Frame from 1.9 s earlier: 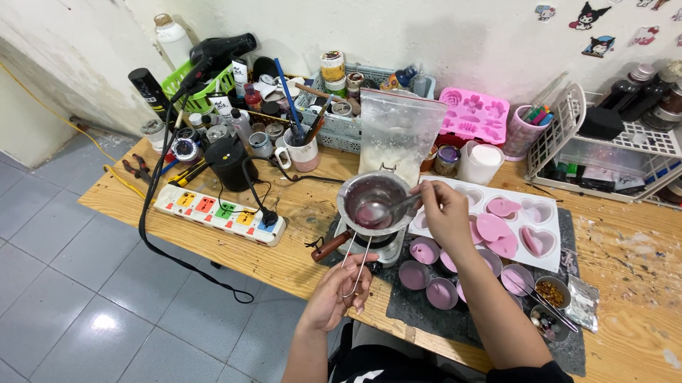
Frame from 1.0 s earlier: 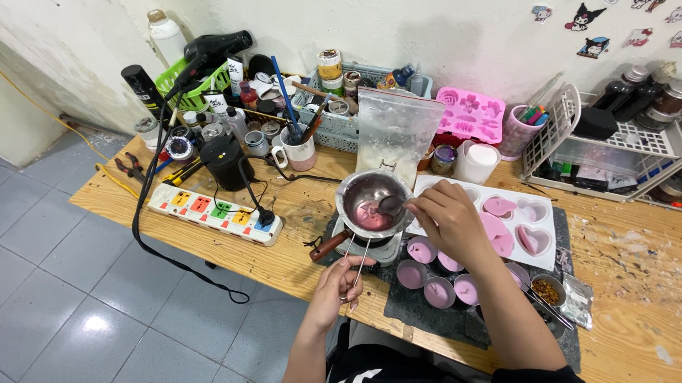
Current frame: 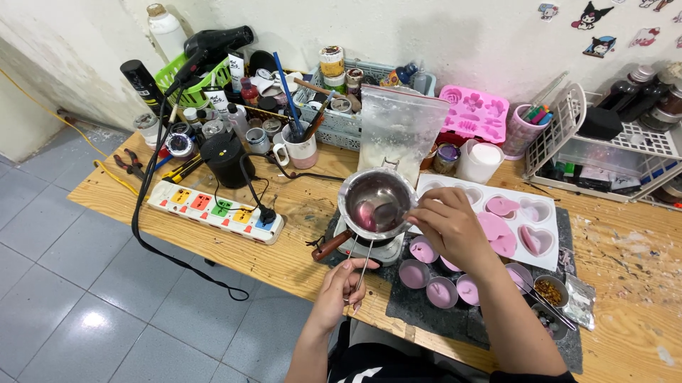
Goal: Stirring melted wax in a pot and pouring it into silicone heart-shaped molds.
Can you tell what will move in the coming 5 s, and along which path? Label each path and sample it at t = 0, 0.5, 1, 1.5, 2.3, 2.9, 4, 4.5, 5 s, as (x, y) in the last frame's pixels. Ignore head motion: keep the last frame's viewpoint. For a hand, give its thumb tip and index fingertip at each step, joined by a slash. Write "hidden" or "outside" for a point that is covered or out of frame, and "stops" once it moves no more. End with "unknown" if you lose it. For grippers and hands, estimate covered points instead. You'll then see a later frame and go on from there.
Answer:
metal spoon: (394, 216) (392, 199) (398, 210) (393, 211) (401, 205) (398, 197) (396, 212) stops
right hand: (410, 223)/(411, 214) (403, 212)/(403, 204) (415, 208)/(413, 205) (404, 215)/(400, 211) (410, 213)/(413, 210) (433, 193)/(424, 192) (514, 204)/(519, 191) (478, 241)/(509, 206) (490, 233)/(525, 202)

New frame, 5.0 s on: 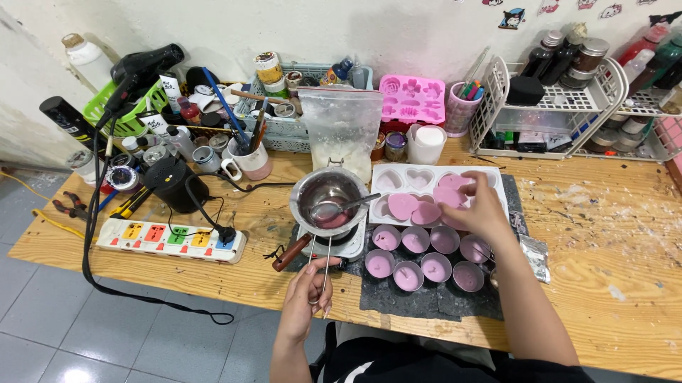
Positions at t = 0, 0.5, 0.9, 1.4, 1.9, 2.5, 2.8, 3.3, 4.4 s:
metal spoon: (343, 206) (343, 206) (342, 205) (341, 204) (338, 203) (331, 216) (333, 201) (344, 208) (339, 195)
pink wax heart piece: (449, 198) (352, 196) (326, 217) (326, 217) (323, 221) (328, 214) (317, 214) (321, 216) (326, 216)
left hand: (310, 265)/(338, 263) (313, 266)/(340, 262) (313, 266)/(340, 264) (315, 265)/(342, 263) (315, 266)/(343, 264) (316, 266)/(343, 265) (316, 266)/(343, 264) (319, 268)/(343, 267) (324, 266)/(349, 263)
right hand: (441, 210)/(467, 175) (360, 218)/(347, 167) (348, 209)/(346, 181) (348, 196)/(347, 191) (357, 213)/(356, 204) (354, 226)/(347, 218) (353, 212)/(352, 204) (360, 211)/(362, 207) (355, 208)/(356, 202)

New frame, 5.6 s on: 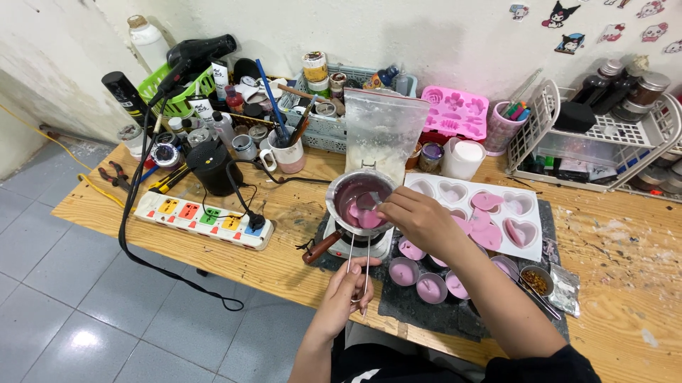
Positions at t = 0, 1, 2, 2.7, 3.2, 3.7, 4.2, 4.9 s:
metal spoon: (373, 202) (373, 193) (388, 219) (380, 207) (372, 198) (371, 203) (372, 210) (384, 205)
right hand: (380, 221)/(384, 213) (381, 208)/(384, 202) (404, 230)/(405, 223) (389, 215)/(390, 208) (381, 211)/(383, 205) (387, 215)/(381, 206) (384, 214)/(385, 210) (392, 206)/(396, 204)

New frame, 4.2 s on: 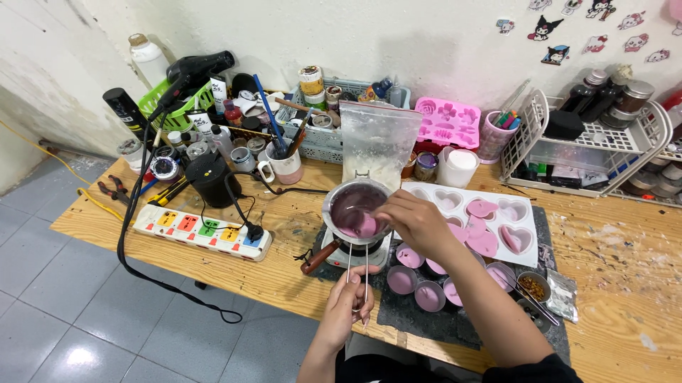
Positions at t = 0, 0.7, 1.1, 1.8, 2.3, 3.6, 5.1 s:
metal spoon: (367, 216) (379, 210) (374, 220) (379, 204) (375, 203) (383, 200) (384, 200)
pink wax heart piece: (365, 226) (356, 218) (358, 220) (361, 212) (365, 217) (370, 216) (365, 222)
right hand: (379, 219)/(379, 215) (387, 212)/(391, 209) (383, 217)/(384, 215) (387, 221)/(386, 211) (384, 225)/(381, 214) (391, 223)/(386, 212) (410, 199)/(403, 197)

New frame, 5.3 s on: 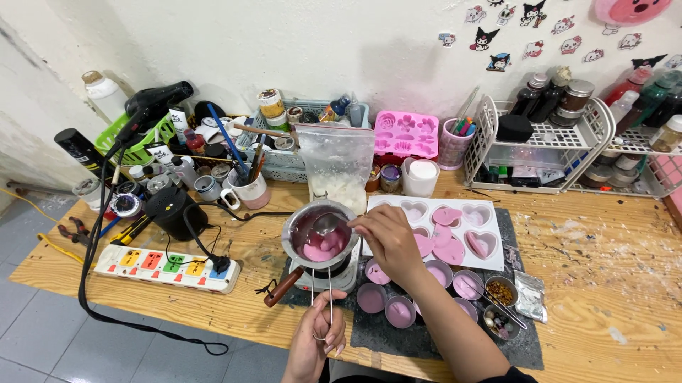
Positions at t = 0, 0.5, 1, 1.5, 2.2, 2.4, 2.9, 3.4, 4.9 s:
metal spoon: (338, 223) (340, 229) (330, 227) (338, 233) (339, 232) (339, 233) (335, 224) (328, 235) (336, 222)
pink wax heart piece: (320, 250) (320, 250) (319, 253) (319, 252) (322, 251) (326, 248) (323, 236) (320, 250) (312, 232)
right hand: (356, 231)/(353, 224) (350, 232)/(352, 230) (349, 236)/(344, 229) (347, 238)/(348, 234) (355, 225)/(351, 225) (349, 237)/(349, 232) (346, 241)/(347, 233) (346, 241)/(339, 233) (347, 238)/(345, 229)

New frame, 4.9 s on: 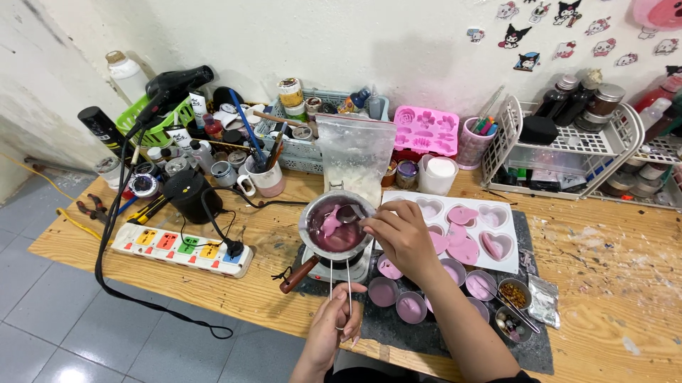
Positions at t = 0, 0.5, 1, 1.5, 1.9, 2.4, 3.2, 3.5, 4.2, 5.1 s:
metal spoon: (355, 214) (342, 227) (355, 217) (352, 221) (356, 214) (360, 223) (351, 212) (352, 237) (355, 214) (341, 226)
pink wax heart piece: (330, 222) (333, 243) (334, 238) (329, 232) (329, 221) (346, 239) (335, 224) (321, 243) (332, 230) (330, 232)
left hand: (341, 292)/(364, 291) (347, 291)/(369, 292) (320, 286)/(346, 290) (328, 285)/(357, 281) (338, 290)/(364, 285) (338, 279)/(363, 275) (342, 279)/(368, 282) stops
right hand: (365, 230)/(364, 221) (357, 236)/(351, 228) (365, 233)/(363, 222) (368, 236)/(364, 227) (366, 232)/(364, 223) (374, 233)/(372, 226) (366, 236)/(360, 224) (370, 230)/(370, 230) (368, 232)/(366, 225) (358, 251)/(352, 240)

